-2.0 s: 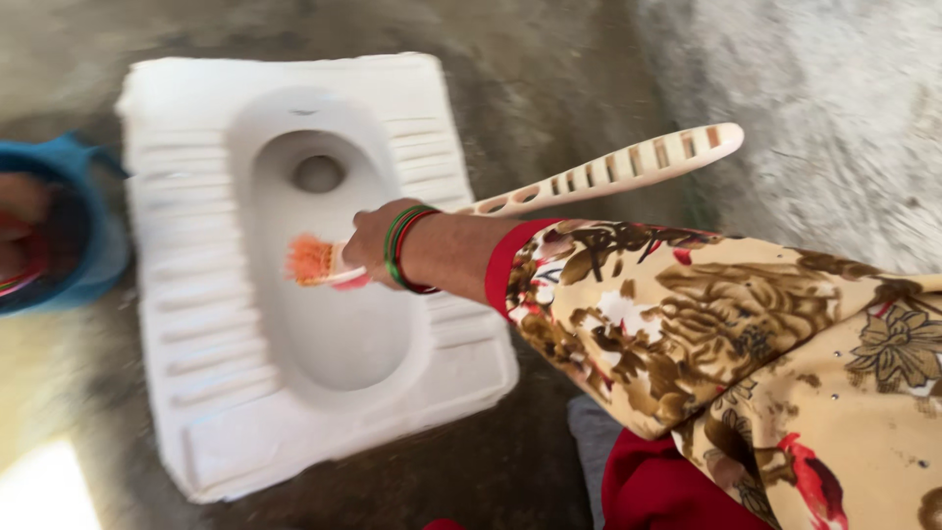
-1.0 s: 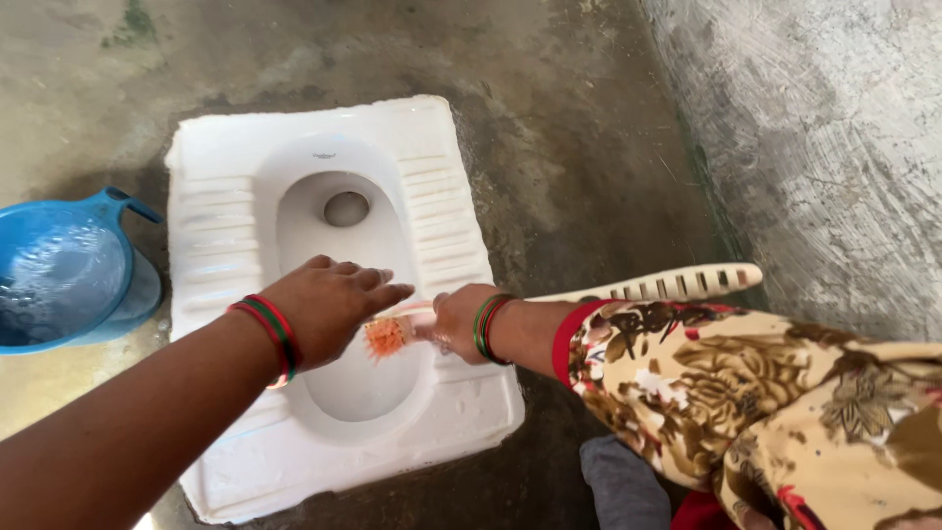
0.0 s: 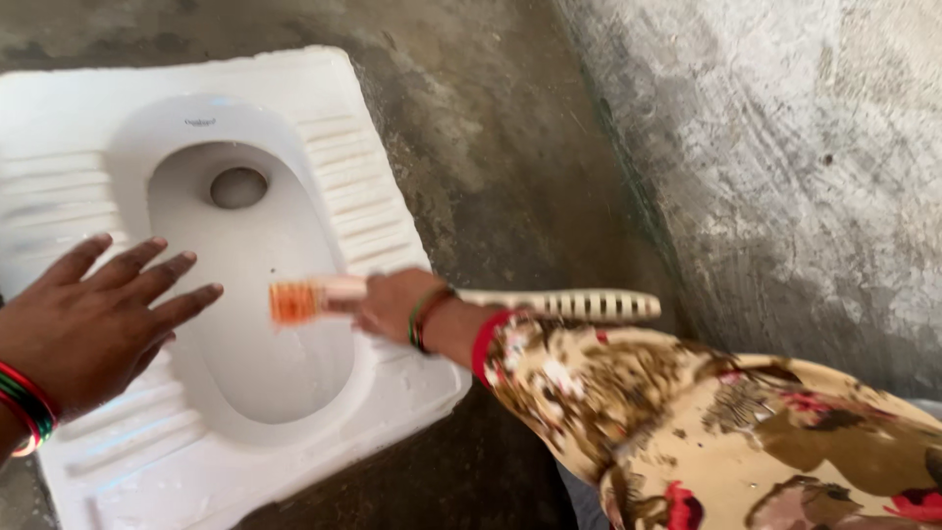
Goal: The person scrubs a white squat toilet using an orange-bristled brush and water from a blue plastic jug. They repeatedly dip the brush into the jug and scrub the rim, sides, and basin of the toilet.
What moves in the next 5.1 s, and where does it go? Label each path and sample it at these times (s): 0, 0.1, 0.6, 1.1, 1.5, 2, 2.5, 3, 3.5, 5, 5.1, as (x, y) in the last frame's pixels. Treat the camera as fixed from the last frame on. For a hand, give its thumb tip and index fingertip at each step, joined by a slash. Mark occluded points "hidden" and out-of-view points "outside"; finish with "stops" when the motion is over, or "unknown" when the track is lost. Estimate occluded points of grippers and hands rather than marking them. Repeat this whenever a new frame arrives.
white toilet brush with orange bristles: (468, 297) (451, 270) (339, 239) (353, 244) (493, 301) (356, 293) (350, 264) (359, 279) (362, 286) (373, 290) (496, 280)
blue plastic jug: outside outside outside outside outside outside (58, 295) stops
left hand: (166, 339)/(212, 286) (166, 335)/(209, 284) (163, 335)/(208, 281) (145, 324)/(195, 276) (94, 281)/(132, 249) (101, 343)/(174, 300) (176, 353)/(227, 271) (94, 324)/(161, 306) (223, 340)/(270, 284) (259, 296)/(318, 257) (262, 293)/(323, 255)
right hand: (354, 321)/(330, 296) (337, 281)/(316, 252) (351, 281)/(332, 252) (370, 286)/(352, 259) (382, 319)/(363, 292) (370, 326)/(349, 297) (370, 304)/(347, 275) (369, 321)/(351, 291) (372, 330)/(355, 301) (382, 320)/(355, 290) (380, 299)/(355, 268)

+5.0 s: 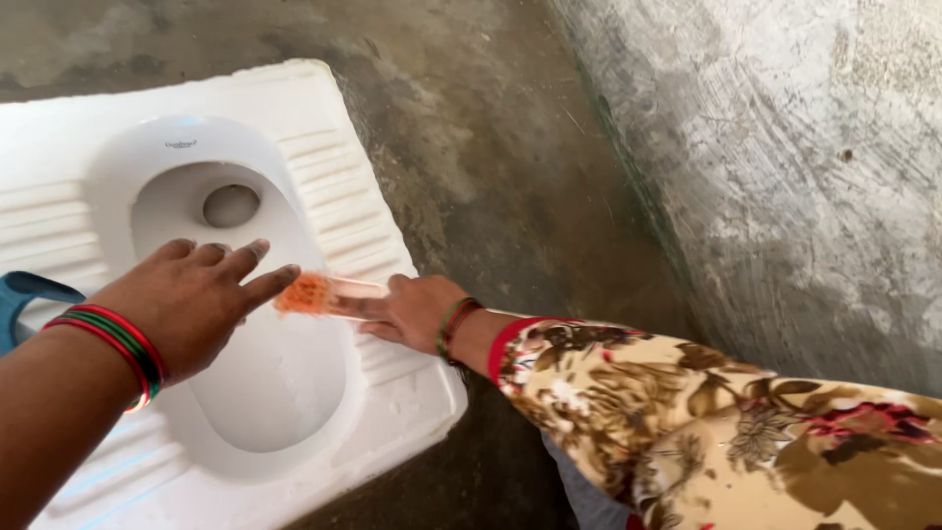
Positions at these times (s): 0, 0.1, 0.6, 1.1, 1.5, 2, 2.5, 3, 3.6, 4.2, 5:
white toilet brush with orange bristles: (353, 294) (480, 280) (454, 226) (452, 190) (459, 166) (472, 232) (487, 280) (479, 312) (333, 386) (409, 492) (363, 484)
left hand: (229, 307)/(291, 264) (233, 303)/(297, 261) (231, 293)/(303, 257) (229, 286)/(292, 245) (231, 287)/(290, 244) (223, 309)/(281, 269) (219, 338)/(271, 300) (181, 364)/(254, 322) (181, 385)/(243, 335) (160, 405)/(218, 348) (105, 392)/(164, 341)
right hand: (362, 326)/(335, 295) (360, 304)/(335, 273) (338, 257)/(312, 241) (349, 232)/(318, 231) (352, 233)/(325, 236) (352, 275)/(325, 269) (366, 332)/(338, 327) (360, 359)/(328, 349) (341, 424)/(312, 400) (256, 456)/(243, 418) (260, 416)/(254, 398)

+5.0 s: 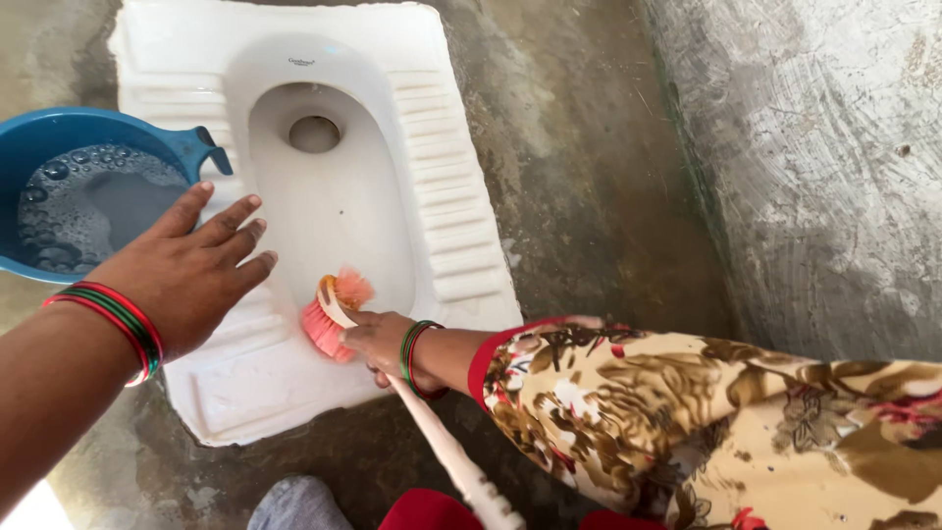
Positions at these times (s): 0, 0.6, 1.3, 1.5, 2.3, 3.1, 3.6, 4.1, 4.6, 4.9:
white toilet brush with orange bristles: (417, 406) (381, 400) (399, 390) (469, 405) (483, 262) (498, 245) (512, 249) (331, 345) (310, 291) (314, 309)
left hand: (223, 282)/(269, 248) (229, 289)/(270, 254) (224, 292)/(257, 257) (228, 292)/(254, 268) (222, 288)/(260, 257) (242, 257)/(250, 224) (96, 179)/(114, 182) (261, 171)/(297, 154) (257, 238)/(286, 154) (236, 231)/(243, 137)
right hand: (338, 330)/(327, 316) (293, 304)/(278, 247) (317, 318)/(312, 294) (361, 349)/(336, 321) (417, 318)/(373, 300) (418, 301)/(390, 285) (423, 297)/(394, 284) (292, 238)/(282, 233) (283, 168)/(253, 167) (296, 223)/(279, 204)

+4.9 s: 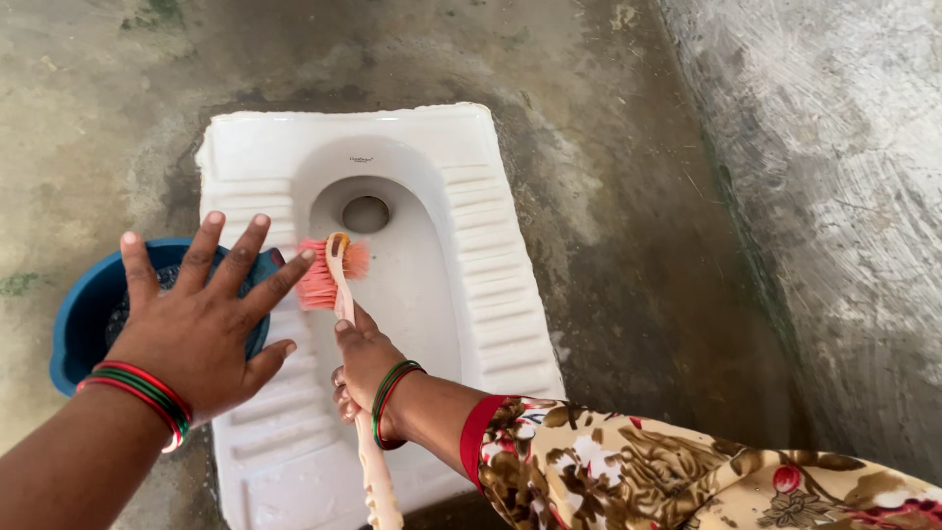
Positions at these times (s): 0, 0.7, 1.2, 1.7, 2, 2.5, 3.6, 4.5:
white toilet brush with orange bristles: (361, 405) (355, 369) (363, 359) (400, 392) (401, 369) (419, 379) (400, 374) (403, 396)
left hand: (295, 336)/(308, 253) (274, 355)/(300, 256) (268, 350)/(288, 257) (275, 351)/(287, 258) (272, 350)/(283, 256) (276, 349)/(284, 257) (272, 350)/(282, 256) (281, 347)/(288, 257)
right hand: (348, 321)/(333, 301) (351, 275)/(339, 261) (353, 259)/(341, 250) (359, 307)/(363, 249) (381, 362)/(375, 306) (386, 346)/(365, 288) (365, 302)/(358, 268) (370, 325)/(353, 287)

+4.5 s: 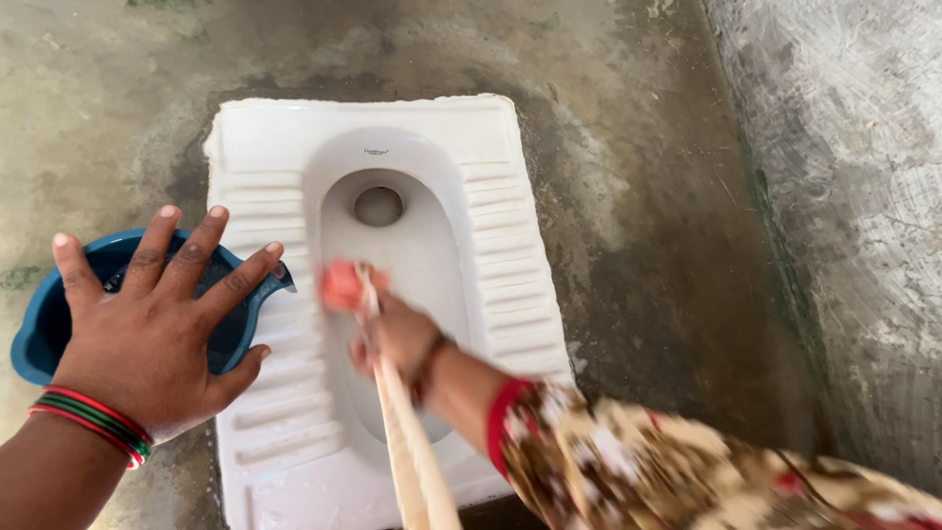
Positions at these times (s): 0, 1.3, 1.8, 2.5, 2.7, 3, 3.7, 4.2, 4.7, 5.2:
white toilet brush with orange bristles: (395, 397) (373, 359) (328, 344) (382, 457) (348, 423) (405, 462) (408, 420) (408, 430) (399, 400) (409, 396)
blue plastic jug: (135, 309) (135, 309) (135, 309) (135, 309) (135, 309) (135, 309) (135, 309) (88, 292) (204, 406) (204, 406)
left hand: (265, 347)/(273, 251) (251, 359)/(262, 261) (253, 364)/(265, 263) (251, 362)/(238, 261) (223, 313)/(195, 294) (186, 271)/(202, 289) (256, 339)/(243, 209) (191, 311)/(165, 172) (212, 311)/(195, 197) (178, 263)/(157, 238)
right hand: (362, 322)/(345, 281) (344, 268)/(332, 226) (324, 256)/(344, 216) (359, 453)/(380, 366) (330, 361)/(348, 292) (397, 483)/(388, 384) (395, 418)/(370, 338) (386, 412)/(364, 333) (372, 360)/(352, 282) (374, 339)/(372, 277)

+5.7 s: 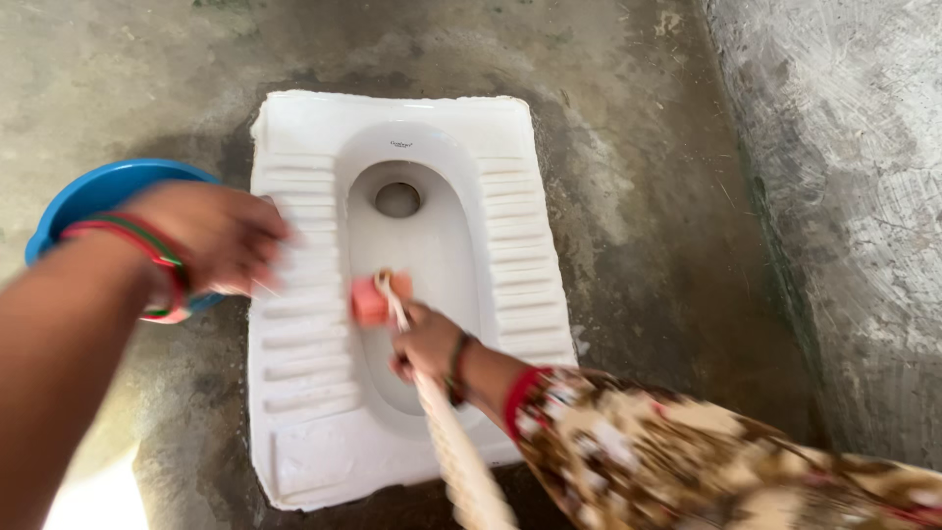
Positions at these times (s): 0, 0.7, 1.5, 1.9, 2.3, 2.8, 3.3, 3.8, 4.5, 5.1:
white toilet brush with orange bristles: (430, 395) (445, 386) (404, 380) (408, 381) (403, 384) (406, 373) (414, 363) (452, 428) (397, 404) (351, 362)
left hand: (275, 230)/(294, 241) (374, 366)/(413, 347) (316, 391)/(355, 364) (297, 405)/(332, 378) (300, 407)/(333, 376) (299, 396)/(334, 362) (293, 386)/(324, 359) (295, 369)/(335, 343) (266, 323)/(308, 283) (243, 278)/(261, 191)
right hand: (395, 347)/(384, 316) (498, 390)/(430, 378) (440, 380)/(389, 381) (444, 383)/(396, 384) (443, 389)/(398, 388) (437, 390)/(396, 378) (437, 378)/(404, 362) (386, 374)/(372, 346) (373, 334)/(377, 310) (342, 284)/(348, 254)

